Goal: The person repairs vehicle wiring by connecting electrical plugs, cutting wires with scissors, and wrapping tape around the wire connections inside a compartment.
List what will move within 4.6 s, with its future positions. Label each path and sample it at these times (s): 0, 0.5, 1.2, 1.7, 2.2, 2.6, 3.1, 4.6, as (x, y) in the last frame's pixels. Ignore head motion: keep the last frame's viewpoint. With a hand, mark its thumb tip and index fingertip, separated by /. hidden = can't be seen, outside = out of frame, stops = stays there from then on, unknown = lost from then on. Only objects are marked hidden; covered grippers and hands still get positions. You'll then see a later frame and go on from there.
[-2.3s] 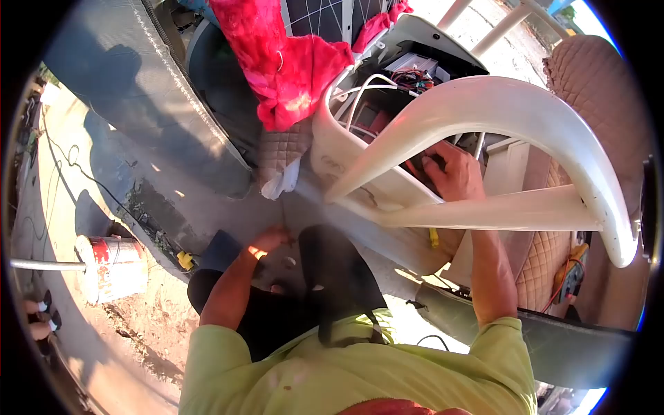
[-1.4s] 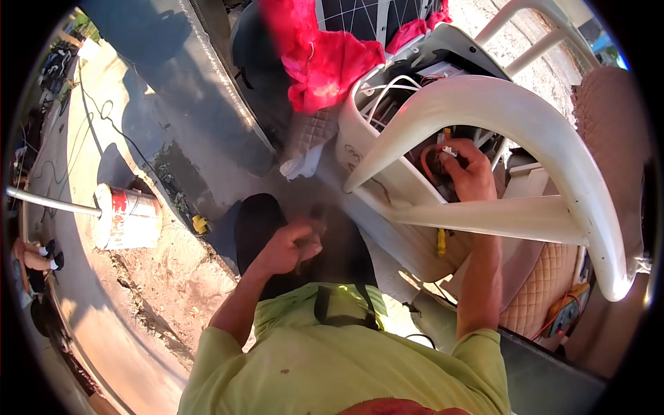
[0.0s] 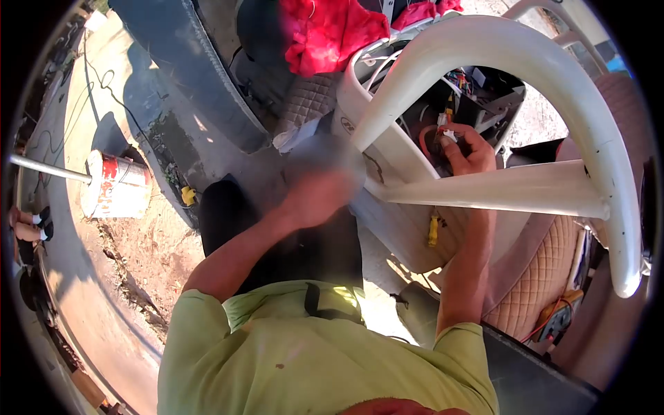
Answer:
red wire with white plug connector: (444, 134) (459, 134) (459, 134) (460, 133) (459, 139) (469, 140) hidden (464, 143)
left hand: (350, 194)/(353, 186) (443, 122)/(444, 114) (450, 130)/(446, 124) (460, 142)/(447, 138) (454, 147)/(446, 145) (458, 133)/(456, 130) (464, 146)/(462, 135) (461, 132)/(450, 141)
right hand: (446, 141)/(446, 129) (462, 142)/(464, 129) (455, 140)/(458, 128) (456, 139)/(458, 124) (452, 142)/(459, 132) (464, 141)/(467, 131) (465, 150)/(463, 136) (462, 151)/(463, 140)

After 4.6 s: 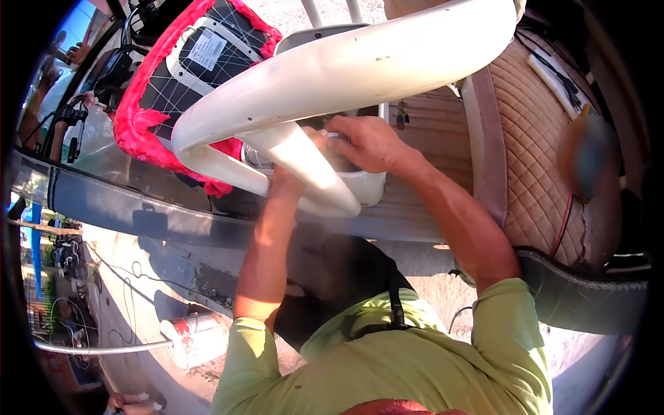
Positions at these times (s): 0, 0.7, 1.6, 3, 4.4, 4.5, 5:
metal scissors: hidden hidden hidden hidden (321, 255) (321, 255) (309, 264)
red wire with white plug connector: (332, 135) (330, 131) (335, 139) hidden (320, 143) stops
left hand: (322, 132)/(323, 145) (323, 140)/(324, 148) (329, 150)/(323, 158) (316, 160)/(307, 147) (329, 255)/(321, 263) (333, 259)/(322, 264) (325, 292)/(323, 270)
right hand: (333, 142)/(331, 133) (333, 137)/(329, 124) (326, 131)/(327, 134) (329, 134)/(323, 114) (328, 148)/(328, 139) (326, 146)/(327, 137) (325, 143)/(328, 134)

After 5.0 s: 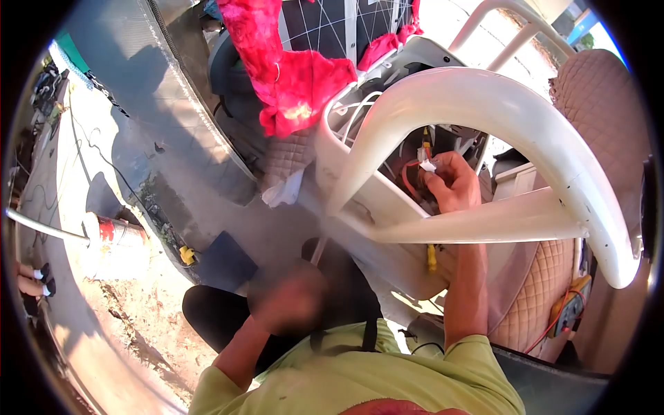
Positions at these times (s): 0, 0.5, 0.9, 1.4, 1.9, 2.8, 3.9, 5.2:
metal scissors: (311, 265) (381, 218) (392, 204) (395, 205) (383, 202) (389, 201) (388, 211) (289, 164)
red wire with white plug connector: (425, 165) (423, 165) (423, 174) (423, 180) (439, 159) (431, 153) (439, 157) (445, 161)
left hand: (314, 303)/(318, 277) (380, 244)/(399, 222) (395, 229)/(400, 216) (395, 230)/(401, 213) (387, 236)/(392, 204) (367, 233)/(361, 216) (389, 211)/(414, 221) (268, 188)/(281, 148)
right hand: (429, 173)/(432, 165) (427, 175)/(430, 167) (425, 181)/(429, 176) (427, 189)/(431, 183) (440, 166)/(443, 158) (430, 163)/(432, 155) (442, 155)/(448, 162) (450, 149)/(450, 153)

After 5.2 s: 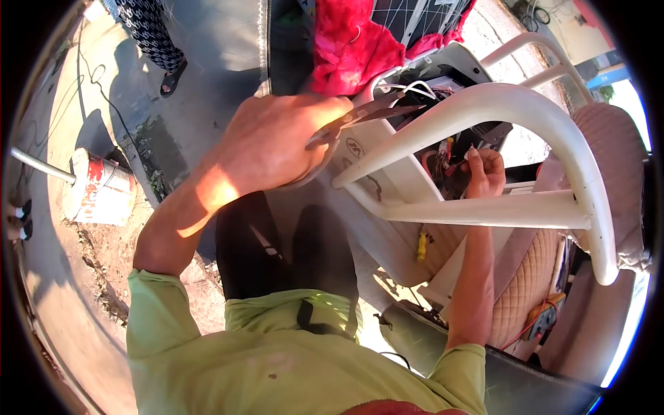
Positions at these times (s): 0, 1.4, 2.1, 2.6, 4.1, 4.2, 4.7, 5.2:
red wire with white plug connector: (467, 158) (482, 155) (505, 214) (477, 182) (466, 161) stops
left hand: (322, 138)/(348, 103) (433, 129)/(434, 123) (443, 124)/(446, 114) (446, 126)/(454, 112) (439, 158)/(448, 148) (439, 154)/(446, 145) (428, 156)/(437, 148) (441, 162)/(451, 155)
right hand: (474, 149)/(473, 152) (486, 155)/(487, 152) (508, 211)/(508, 206) (475, 175)/(475, 170) stops

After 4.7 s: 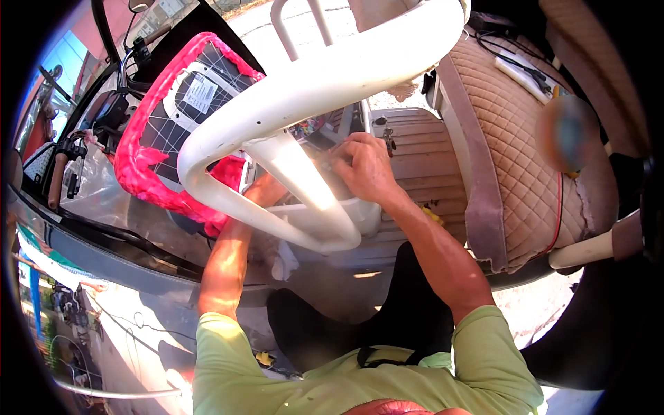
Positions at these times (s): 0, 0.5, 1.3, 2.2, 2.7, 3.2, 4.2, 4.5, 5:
left hand: (311, 186)/(316, 170) (314, 182)/(322, 165) (310, 182)/(314, 165) (311, 182)/(316, 164) (309, 178)/(311, 163) (306, 182)/(307, 158) (306, 187)/(308, 163) (288, 168)/(289, 152) (323, 161)/(329, 132)

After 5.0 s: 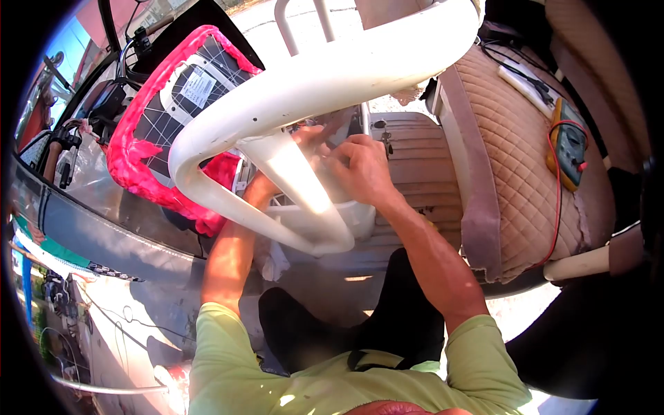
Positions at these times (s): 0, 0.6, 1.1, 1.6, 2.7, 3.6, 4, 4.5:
metal scissors: (334, 127) (334, 140) (316, 139) (318, 142) (302, 159) (293, 149) (299, 146) (307, 151)
red wire with white plug connector: (325, 151) (326, 159) (326, 160) (324, 164) (325, 168) (304, 171) (306, 165) (312, 162)
left hand: (320, 162)/(328, 133) (330, 164)/(333, 131) (304, 142)/(295, 118) (309, 161)/(306, 133) (305, 176)/(307, 152) (290, 159)/(284, 147) (286, 174)/(294, 157) (290, 176)/(298, 157)
right hand: (332, 161)/(336, 160) (331, 163)/(331, 159) (334, 169)/(336, 168) (334, 165)/(335, 161) (328, 161)/(331, 162) (303, 159)/(305, 162) (310, 146)/(308, 150) (318, 145)/(315, 149)

